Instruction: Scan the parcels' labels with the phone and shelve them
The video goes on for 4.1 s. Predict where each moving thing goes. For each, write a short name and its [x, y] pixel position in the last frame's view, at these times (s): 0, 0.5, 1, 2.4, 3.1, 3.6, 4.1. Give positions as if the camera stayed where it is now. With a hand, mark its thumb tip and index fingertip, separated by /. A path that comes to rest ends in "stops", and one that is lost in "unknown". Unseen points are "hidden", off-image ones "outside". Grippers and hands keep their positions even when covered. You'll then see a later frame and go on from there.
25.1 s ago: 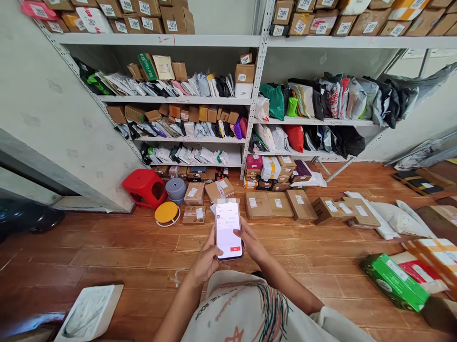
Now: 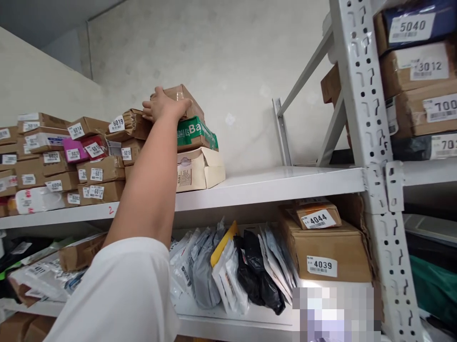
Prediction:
green printed cardboard box: [194, 135] [181, 135] hidden hidden hidden [183, 134] [183, 134]
plain brown cardboard box: [182, 103] hidden hidden hidden hidden [167, 122] [167, 122]
small yellow-taped parcel: hidden hidden hidden [211, 335] outside outside outside
left hand: [194, 102]/[161, 96] [228, 174]/[220, 165] outside/[218, 323] outside/[199, 329] outside/[198, 339] outside outside

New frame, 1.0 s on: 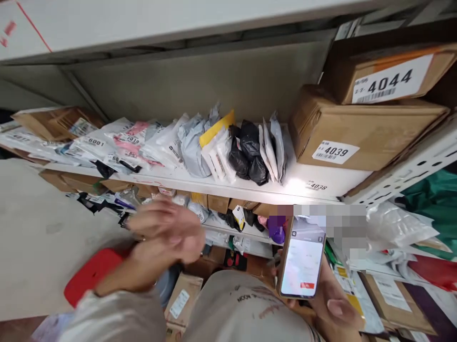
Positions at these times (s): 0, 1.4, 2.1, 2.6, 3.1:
smartphone: [303, 256] [235, 256] [217, 235] [229, 239] [244, 245]
small yellow-taped parcel: hidden [203, 193] [201, 202] [194, 202] [194, 202]
left hand: [214, 204]/[202, 187] [209, 197]/[193, 190] [206, 208]/[192, 194] [223, 210]/[206, 200] [214, 207]/[202, 200]
right hand: [327, 298]/[300, 236] [242, 269]/[236, 248] [220, 243]/[220, 227] unknown

